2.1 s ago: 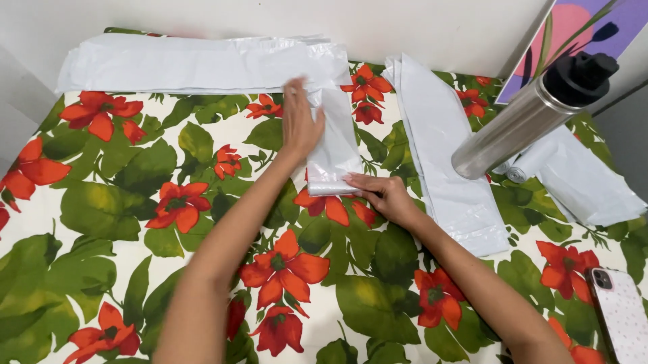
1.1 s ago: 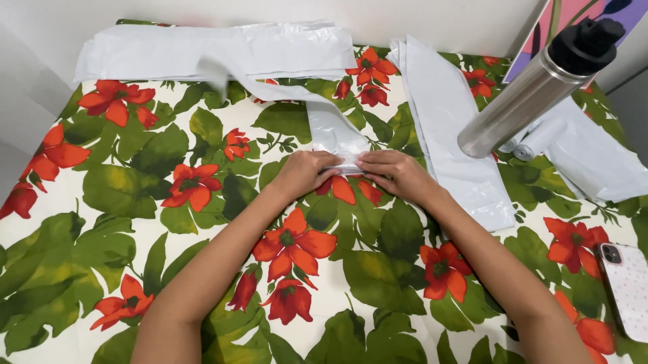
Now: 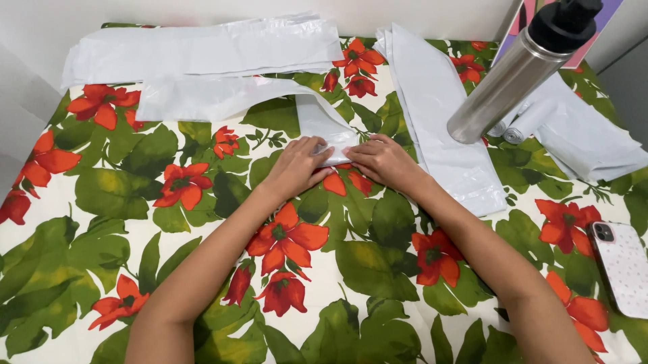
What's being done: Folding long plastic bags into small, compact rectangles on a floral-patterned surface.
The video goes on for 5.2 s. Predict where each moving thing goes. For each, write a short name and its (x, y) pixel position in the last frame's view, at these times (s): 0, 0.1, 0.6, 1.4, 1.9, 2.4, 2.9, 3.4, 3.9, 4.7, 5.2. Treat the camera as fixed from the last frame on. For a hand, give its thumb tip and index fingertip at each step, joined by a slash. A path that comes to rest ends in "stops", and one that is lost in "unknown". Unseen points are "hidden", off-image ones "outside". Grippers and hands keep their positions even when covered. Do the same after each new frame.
long white plastic bag: (316, 111) (316, 112) (313, 112) (301, 107) (299, 108) (296, 109) (297, 112) (297, 110) (296, 111) (293, 113) (294, 116)
left hand: (329, 172)/(330, 153) (329, 167)/(329, 155) (324, 161)/(325, 149) (316, 155)/(316, 148) (327, 169)/(329, 164) (324, 164)/(326, 156) (325, 159)/(325, 153) (324, 160)/(326, 151) (325, 159)/(325, 151) (323, 157)/(325, 144) (322, 151)/(323, 143)
right hand: (353, 164)/(348, 159) (353, 163)/(348, 158) (351, 160)/(348, 155) (353, 154)/(352, 148) (344, 166)/(343, 156) (347, 161)/(344, 152) (345, 158)/(345, 139) (346, 157)/(343, 147) (347, 156)/(343, 147) (349, 152)/(352, 150) (350, 150)/(353, 146)

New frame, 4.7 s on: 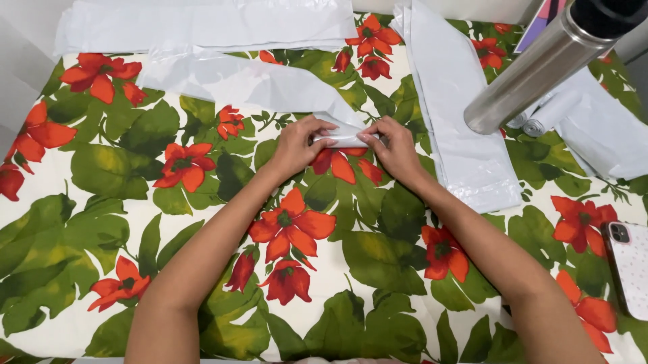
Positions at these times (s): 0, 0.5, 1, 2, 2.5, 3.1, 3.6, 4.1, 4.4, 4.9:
long white plastic bag: (304, 93) (304, 96) (307, 90) (356, 87) (351, 82) (349, 82) (350, 86) (354, 92) stops
left hand: (333, 142)/(336, 128) (332, 136)/(334, 127) (329, 133)/(316, 115) (352, 47)/(345, 41) (355, 32)/(336, 16) (344, 147)/(350, 136) (338, 139)/(344, 131) (339, 139)/(341, 130) (338, 142)/(342, 134) (345, 142)/(352, 137)
right hand: (361, 137)/(364, 135) (363, 136)/(366, 131) (354, 148)/(350, 140) (359, 146)/(354, 140) (363, 144)/(355, 133) (361, 145)/(363, 133) (366, 141)/(375, 135) (382, 139)/(389, 131) (370, 156)/(369, 148) (374, 144)/(372, 138)

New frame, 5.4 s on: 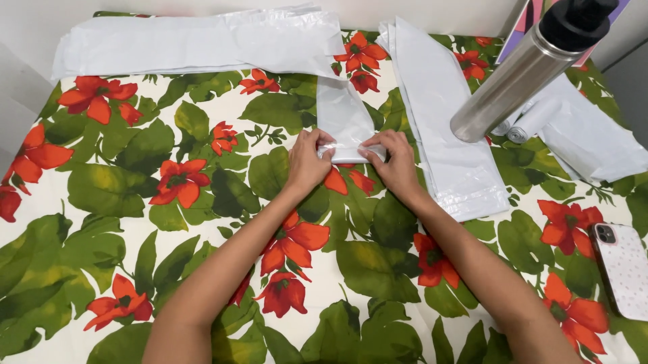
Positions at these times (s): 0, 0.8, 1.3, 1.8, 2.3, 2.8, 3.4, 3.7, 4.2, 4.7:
long white plastic bag: (341, 109) (342, 109) (341, 108) (340, 108) (340, 107) (340, 108) (339, 106) (336, 105) (344, 104) (346, 96)
left hand: (332, 152)/(332, 143) (335, 151)/(339, 146) (332, 143)/(333, 136) (333, 143)/(324, 134) (335, 152)/(337, 142) (329, 142)/(333, 132) (327, 135)/(333, 132) (358, 154)/(363, 139) (351, 168)/(365, 156) (349, 174)/(367, 160)
right hand: (362, 154)/(363, 145) (362, 155)/(361, 148) (367, 145)/(367, 139) (359, 158)/(355, 153) (362, 153)/(361, 145) (363, 147)/(366, 132) (363, 138)/(366, 123) (362, 127)/(371, 111) (330, 56)/(327, 47) (338, 34)/(347, 31)

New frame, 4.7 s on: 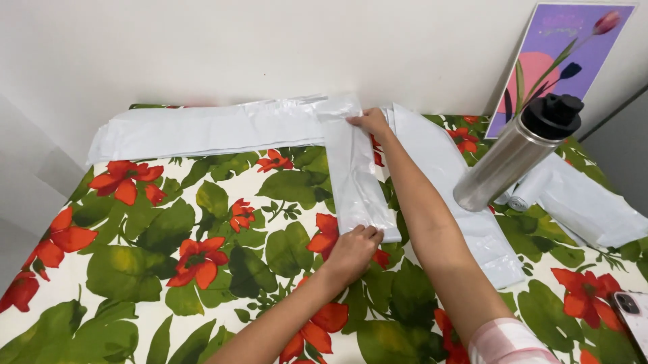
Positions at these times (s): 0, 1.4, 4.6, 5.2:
left hand: (364, 249)/(381, 235) (369, 234)/(370, 228) (366, 233)/(373, 230) (375, 240)/(376, 234)
right hand: (345, 120)/(352, 117) (393, 238)/(393, 220) (433, 260)/(447, 242) (392, 243)/(386, 232)

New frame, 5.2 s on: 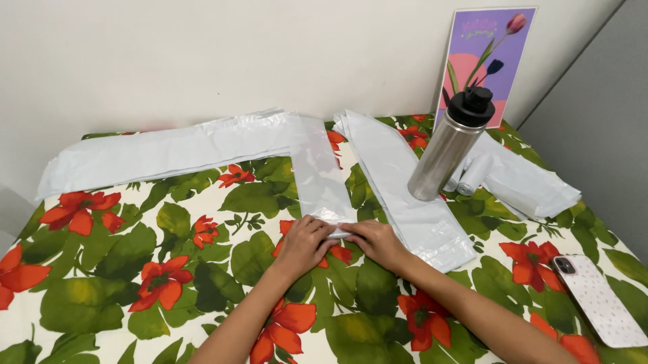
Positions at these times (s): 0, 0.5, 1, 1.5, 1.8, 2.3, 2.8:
left hand: (333, 237)/(334, 231) (324, 235)/(322, 224) (314, 224)/(314, 216) (321, 238)/(323, 229) (322, 232)/(322, 227) (318, 232)/(318, 224) (315, 224)/(316, 215)
right hand: (347, 237)/(340, 227) (345, 231)/(340, 214) (343, 221)/(340, 208) (342, 219)/(341, 206) (339, 232)/(334, 211) (339, 229)/(336, 207) (342, 220)/(343, 197)

